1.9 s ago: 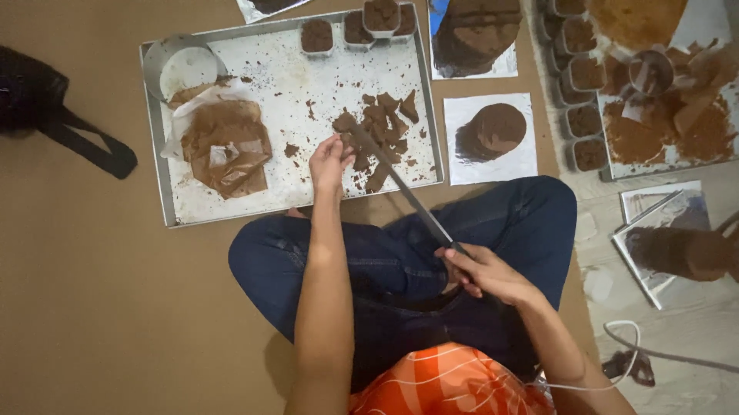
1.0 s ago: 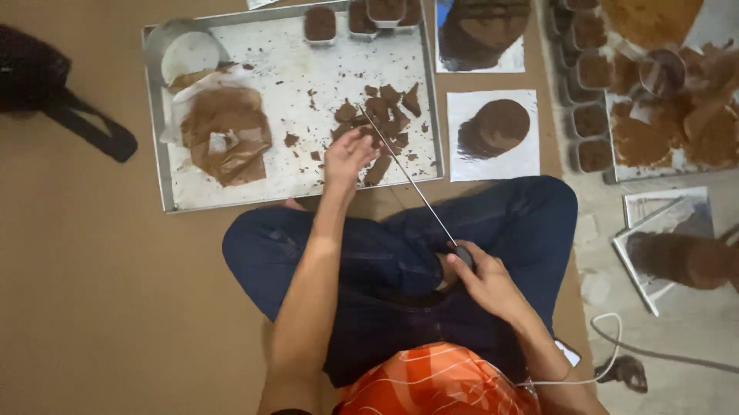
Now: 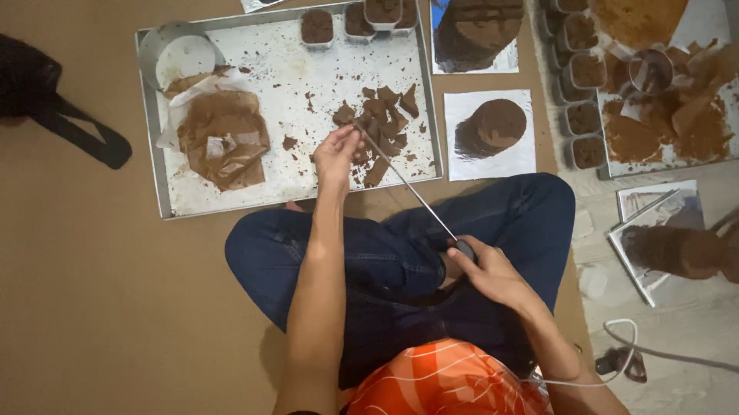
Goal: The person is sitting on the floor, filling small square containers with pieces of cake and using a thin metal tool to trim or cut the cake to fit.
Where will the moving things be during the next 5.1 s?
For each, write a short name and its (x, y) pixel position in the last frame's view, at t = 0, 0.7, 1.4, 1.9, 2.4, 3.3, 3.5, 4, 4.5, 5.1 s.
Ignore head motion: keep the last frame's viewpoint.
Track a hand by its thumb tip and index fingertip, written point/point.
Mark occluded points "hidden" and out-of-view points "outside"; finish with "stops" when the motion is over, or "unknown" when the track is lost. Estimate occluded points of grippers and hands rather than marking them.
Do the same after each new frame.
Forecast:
long knife with black handle: (419, 198) (442, 190) (422, 197) (417, 204) (411, 196) (447, 200) (449, 196) (450, 208) (450, 204) (484, 185)
oblong chocolate cake piece: (376, 172) (375, 158) (374, 146) (369, 145) (371, 142) (379, 151) (379, 154) (375, 158) (379, 156) hidden
left hand: (356, 133)/(353, 126) (387, 169)/(382, 155) (361, 135)/(361, 134) (364, 127)/(363, 125) (358, 132)/(364, 126) (376, 147)/(382, 132) (377, 149)/(381, 133) (366, 163)/(360, 132) (368, 163)/(366, 132) (393, 145)/(394, 129)
right hand: (448, 251)/(450, 247) (463, 251)/(466, 269) (450, 260)/(449, 254) (444, 257)/(448, 251) (444, 263)/(436, 269) (493, 251)/(499, 240) (497, 243)/(503, 234) (494, 250)/(496, 242) (498, 246)/(503, 240) (510, 234)/(516, 257)

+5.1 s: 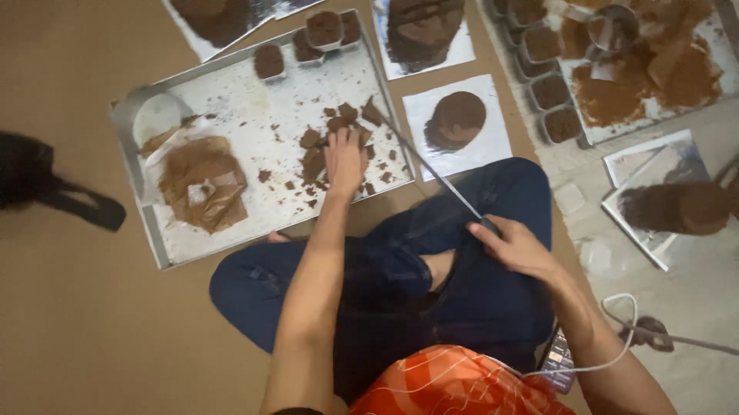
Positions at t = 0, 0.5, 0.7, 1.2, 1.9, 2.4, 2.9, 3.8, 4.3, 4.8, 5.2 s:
long knife with black handle: (442, 181) (422, 191) (396, 207) (376, 212) (386, 203) (369, 210) (365, 214) (368, 223) (420, 212) (416, 210) (369, 208)
flat chocolate cake piece: (345, 136) (334, 149) (331, 156) (324, 158) (323, 159) (319, 154) (317, 151) (322, 159) hidden hidden hidden
chocolate cake chunk: hidden hidden hidden hidden hidden hidden hidden hidden hidden (324, 135) (316, 151)
left hand: (360, 152)/(358, 137) (331, 150)/(325, 143) (324, 161)/(320, 153) (323, 155)/(318, 148) (319, 161)/(312, 141) (317, 158)/(308, 142) (318, 156)/(311, 139) (314, 158)/(316, 147) (346, 172)/(354, 152) (329, 136)/(319, 134) (310, 151)/(305, 149)
right hand: (473, 227)/(486, 248) (455, 242)/(457, 241) (430, 256)/(434, 249) (412, 259)/(419, 255) (425, 261)/(424, 258) (399, 270)/(403, 267) (389, 269)/(400, 267) (391, 270)/(401, 269) (433, 245)/(429, 264) (433, 245)/(426, 259) (401, 265)/(402, 265)

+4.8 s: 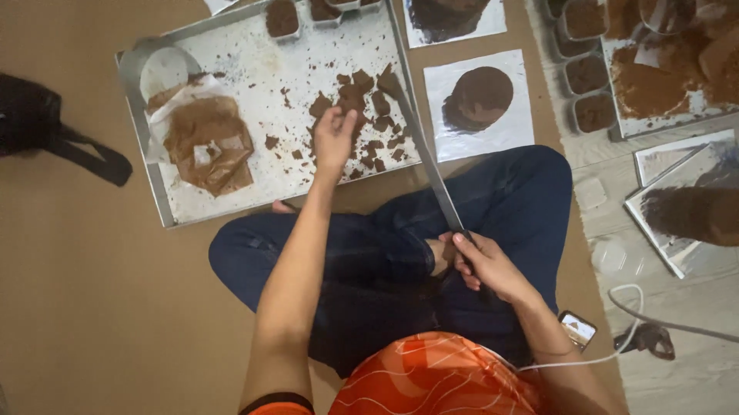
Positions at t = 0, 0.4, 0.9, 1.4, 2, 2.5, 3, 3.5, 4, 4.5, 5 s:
long knife with black handle: (440, 193) (390, 189) (379, 193) (380, 191) (395, 194) (407, 199) (408, 196) (406, 203) (404, 194) (404, 203) (401, 203)
chocolate cake chunk: (346, 111) (337, 127) (339, 131) (335, 138) (332, 135) (330, 142) (335, 138) (336, 140) (335, 140) (331, 141) (327, 143)
left hand: (352, 111)/(341, 109) (331, 126)/(326, 125) (339, 129)/(334, 123) (324, 122)/(323, 114) (345, 136)/(338, 125) (344, 143)/(345, 133) (348, 143)/(345, 129) (350, 142)/(345, 131) (351, 146)/(346, 135) (347, 144)/(344, 131) (346, 143)/(339, 129)
right hand: (456, 230)/(447, 244) (422, 250)/(422, 249) (408, 248)/(414, 245) (417, 250)/(409, 260) (430, 252)/(434, 247) (446, 250)/(454, 240) (445, 252)/(446, 247) (438, 252)/(443, 248) (443, 252)/(447, 250) (440, 254)/(444, 250) (436, 255)/(441, 253)

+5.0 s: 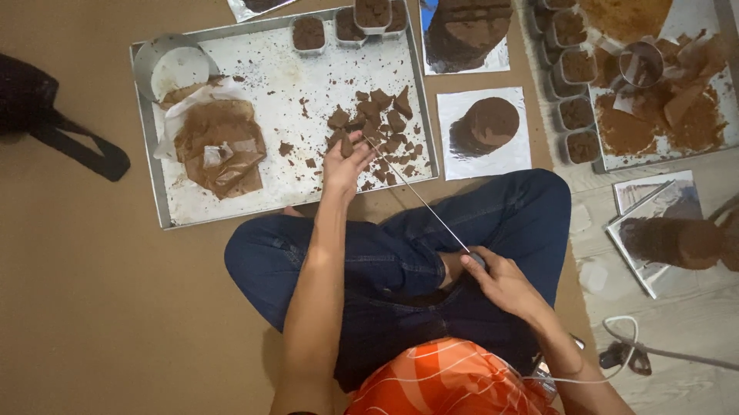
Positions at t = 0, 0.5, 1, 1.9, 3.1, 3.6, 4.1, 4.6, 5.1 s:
long knife with black handle: (427, 206) (441, 200) (430, 206) (433, 210) (472, 195) (481, 196) (471, 193) (432, 207) (419, 198)
chocolate cake chunk: hidden hidden hidden hidden hidden (392, 112) (399, 135) (367, 152) (366, 147)
left hand: (367, 147)/(359, 133) (369, 154)/(366, 139) (372, 150)/(369, 137) (372, 153)/(367, 135) (399, 159)/(397, 142) (399, 121)/(400, 113) (392, 122)/(389, 120) (360, 143)/(356, 137) (361, 137)/(355, 128)
right hand: (463, 257)/(462, 257) (472, 254)/(472, 258) (466, 257)/(463, 257) (473, 259)/(470, 255) (502, 244)/(498, 262) (503, 240)/(502, 263) (506, 250)/(498, 257) (478, 260)/(473, 256) (462, 256)/(465, 271)

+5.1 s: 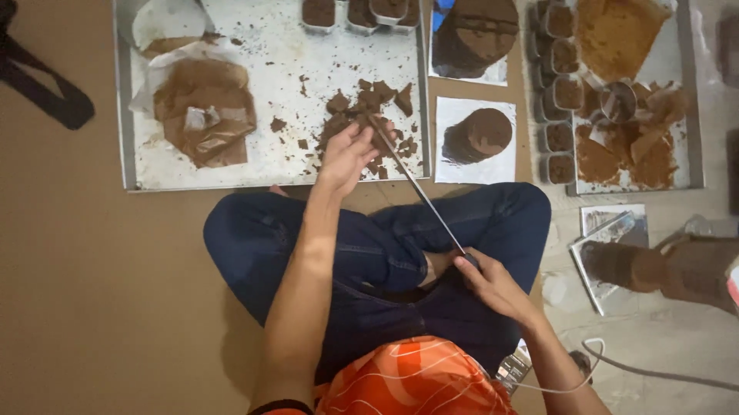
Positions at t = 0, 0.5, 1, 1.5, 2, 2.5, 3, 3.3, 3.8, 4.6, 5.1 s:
long knife with black handle: (423, 196) (434, 195) (434, 209) (432, 210) (440, 211) (446, 210) (436, 212) (434, 215) (439, 207) (441, 211) (450, 211)
chocolate cake chunk: (376, 136) (363, 139) (365, 143) (361, 140) (362, 141) (365, 150) (368, 138) (374, 140) (367, 136) (369, 132) (377, 132)
left hand: (375, 125)/(366, 116) (381, 140)/(372, 125) (382, 144)/(379, 130) (372, 141)/(369, 125) (371, 145)/(367, 125) (366, 154)/(371, 139) (375, 150)/(367, 126) (376, 149)/(372, 123) (377, 148)/(367, 133) (378, 151)/(367, 121) (391, 149)/(374, 119)
right hand: (460, 259)/(460, 273) (466, 259)/(463, 281) (473, 265)/(470, 261) (467, 272)/(460, 270) (467, 267)/(461, 267) (476, 266)/(467, 267) (472, 273)/(465, 271) (467, 271)/(466, 268) (474, 271)/(467, 276) (473, 271)/(469, 272) (480, 267)/(478, 286)

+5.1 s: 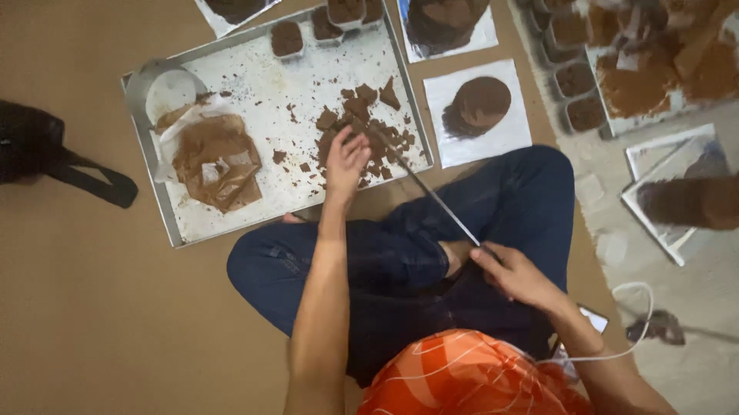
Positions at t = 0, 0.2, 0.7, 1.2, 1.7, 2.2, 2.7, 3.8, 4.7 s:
long knife with black handle: (436, 199) (447, 188) (465, 174) (425, 196) (409, 208) (405, 216) (423, 202) (420, 212) (410, 210)
pointed chocolate cake piece: (389, 95) (389, 95) (392, 80) (356, 152) (349, 158) (350, 169) (352, 159) (355, 159) (351, 153)
left hand: (369, 150)/(348, 125) (373, 140)/(366, 114) (399, 96)/(402, 90) (361, 143)/(356, 144) (356, 156)/(355, 146) (350, 160)/(356, 138) (362, 152)/(357, 144) (359, 157)/(348, 138) (354, 153)/(343, 135)
right hand: (476, 251)/(480, 270) (479, 236)/(476, 254) (495, 230)/(495, 253) (461, 252)/(460, 255) (446, 268)/(447, 262) (444, 265)/(426, 276) (462, 259)/(463, 256) (458, 260)/(462, 258) (448, 262)/(451, 261)

